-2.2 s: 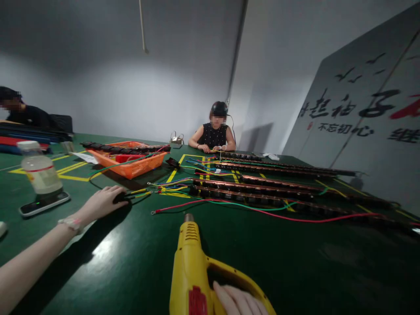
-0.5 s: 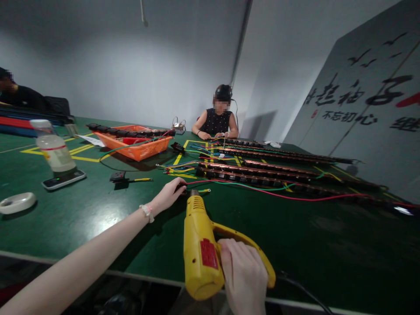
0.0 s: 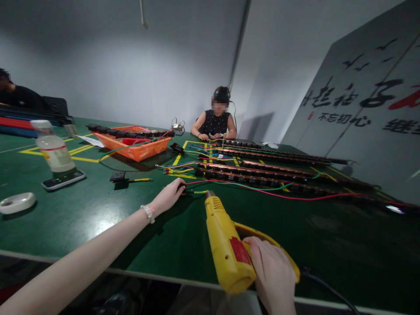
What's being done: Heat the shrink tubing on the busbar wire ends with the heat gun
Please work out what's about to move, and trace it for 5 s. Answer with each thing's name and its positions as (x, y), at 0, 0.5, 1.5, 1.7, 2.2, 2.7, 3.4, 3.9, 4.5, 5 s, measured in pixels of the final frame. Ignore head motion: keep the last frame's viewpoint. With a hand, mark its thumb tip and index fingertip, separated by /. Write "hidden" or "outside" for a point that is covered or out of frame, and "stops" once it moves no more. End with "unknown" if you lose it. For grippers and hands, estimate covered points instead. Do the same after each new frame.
yellow heat gun: (227, 245) (220, 244) (225, 241) (232, 241) (206, 244) (204, 245) (227, 245) (190, 248) (213, 247) (234, 243)
left hand: (185, 186)/(186, 187) (186, 195)/(186, 186) (186, 196)/(189, 183) (187, 196)/(189, 186) (186, 195)/(190, 186) (183, 194)/(188, 185) (184, 195)/(190, 185) (180, 197)/(189, 185) (184, 195)/(189, 187) (185, 196)/(189, 185)
right hand: (254, 245)/(244, 244) (243, 249)/(238, 247) (253, 242)/(246, 248) (260, 245)/(252, 248) (234, 244)/(226, 249) (233, 244)/(224, 249) (256, 250)/(247, 251) (220, 248)/(211, 252) (242, 245)/(234, 247) (264, 249)/(254, 248)

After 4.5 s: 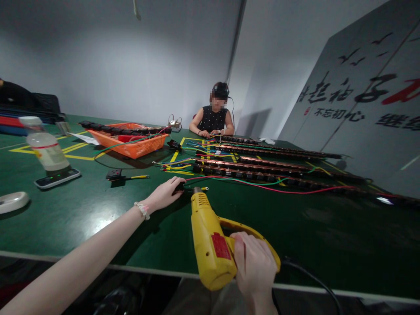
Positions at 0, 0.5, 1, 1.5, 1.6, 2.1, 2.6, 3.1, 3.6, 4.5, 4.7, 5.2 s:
yellow heat gun: (211, 241) (231, 236) (194, 242) (206, 241) (214, 239) (227, 236) (197, 239) (220, 234) (226, 233) (196, 237) (209, 233) (215, 232)
right hand: (239, 237)/(231, 240) (260, 241)/(251, 240) (224, 241)/(215, 245) (235, 239)/(227, 243) (243, 239)/(236, 241) (253, 242)/(249, 244) (223, 239)/(216, 244) (248, 235)/(240, 239) (252, 236)/(247, 242) (224, 238)/(217, 243) (236, 234)/(228, 237) (242, 238)/(234, 238)

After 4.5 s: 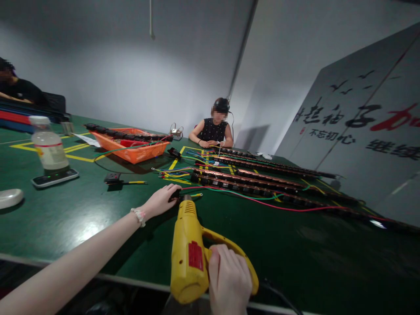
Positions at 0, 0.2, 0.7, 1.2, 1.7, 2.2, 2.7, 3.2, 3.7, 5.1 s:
yellow heat gun: (189, 249) (202, 246) (208, 244) (181, 254) (209, 249) (204, 248) (182, 252) (186, 246) (212, 240) (204, 242)
right hand: (217, 251)/(209, 257) (229, 248)/(221, 251) (235, 253)/(227, 253) (210, 255)/(203, 259) (236, 253)/(228, 253) (232, 256)/(225, 254) (204, 278)/(200, 246) (166, 277)/(193, 235) (201, 262)/(224, 232) (195, 298)/(215, 227)

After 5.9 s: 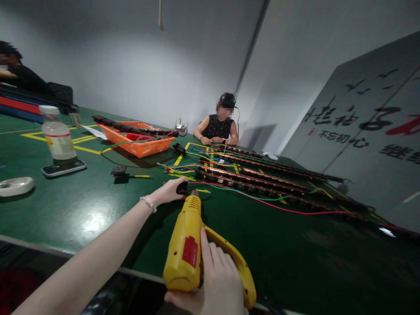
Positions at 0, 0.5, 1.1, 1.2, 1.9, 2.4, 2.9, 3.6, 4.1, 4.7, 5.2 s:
yellow heat gun: (186, 243) (191, 245) (213, 244) (210, 244) (184, 246) (214, 244) (209, 244) (179, 247) (204, 246) (220, 241) (220, 242)
black connector with yellow-tipped wire: (182, 187) (182, 188) (183, 188) (184, 189) (182, 188) (183, 189) (185, 189) (184, 189) (182, 189) (169, 178) (160, 173)
left hand: (186, 196)/(189, 184) (186, 195)/(188, 187) (188, 196)/(190, 186) (189, 196)/(191, 186) (186, 194)/(189, 187) (187, 196)/(189, 187) (188, 196)/(190, 187) (186, 195)/(190, 187) (188, 197)/(188, 188) (173, 181)/(174, 177) (140, 166)/(131, 162)
right hand: (162, 299)/(204, 229) (168, 309)/(207, 232) (199, 290)/(229, 234) (193, 289)/(226, 234) (159, 308)/(201, 234) (199, 294)/(230, 235) (190, 280)/(227, 235) (152, 312)/(197, 232) (187, 300)/(220, 235) (208, 280)/(237, 233) (208, 281)/(239, 232)

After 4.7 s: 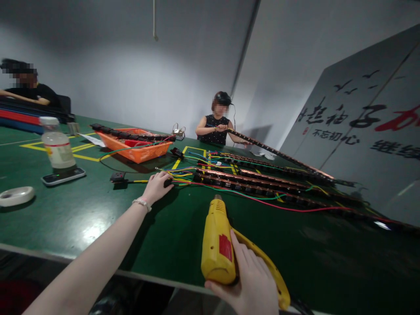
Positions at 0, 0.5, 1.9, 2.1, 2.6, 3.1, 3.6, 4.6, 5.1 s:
yellow heat gun: (219, 241) (219, 241) (218, 241) (218, 241) (218, 242) (185, 245) (204, 243) (184, 247) (188, 250)
black connector with yellow-tipped wire: (167, 182) (159, 177) stops
black connector with yellow-tipped wire: (118, 178) (120, 178) (174, 195) (176, 196) (178, 191) (178, 190) (178, 191) stops
left hand: (172, 185)/(173, 181) (139, 172)/(130, 168) (184, 186)/(179, 180) (180, 189)/(179, 183) (183, 196)/(179, 189) (184, 196)/(180, 190) (183, 198)/(181, 191) (183, 199)/(186, 190) (182, 200)/(184, 191)
right hand: (208, 280)/(235, 231) (208, 280)/(236, 230) (207, 280)/(234, 232) (208, 280)/(233, 233) (205, 278)/(232, 233) (161, 295)/(202, 231) (189, 290)/(220, 233) (158, 296)/(203, 234) (165, 314)/(202, 240)

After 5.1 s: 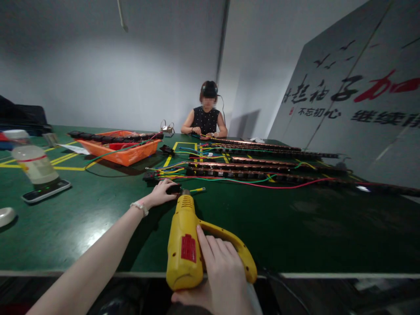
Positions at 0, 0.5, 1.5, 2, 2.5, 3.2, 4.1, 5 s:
yellow heat gun: (185, 242) (205, 228) (182, 242) (206, 232) (208, 231) (177, 246) (207, 231) (178, 243)
left hand: (177, 196)/(179, 186) (181, 197)/(179, 187) (177, 196)/(179, 186) (179, 198)/(179, 188) (180, 197)/(180, 187) (175, 196)/(179, 188) (179, 197)/(179, 186) (181, 187)/(185, 183)
right hand: (168, 304)/(198, 230) (195, 271)/(219, 219) (166, 303)/(198, 236) (195, 280)/(218, 227) (200, 270)/(221, 226) (156, 314)/(191, 238) (195, 276)/(219, 225) (156, 304)/(193, 234)

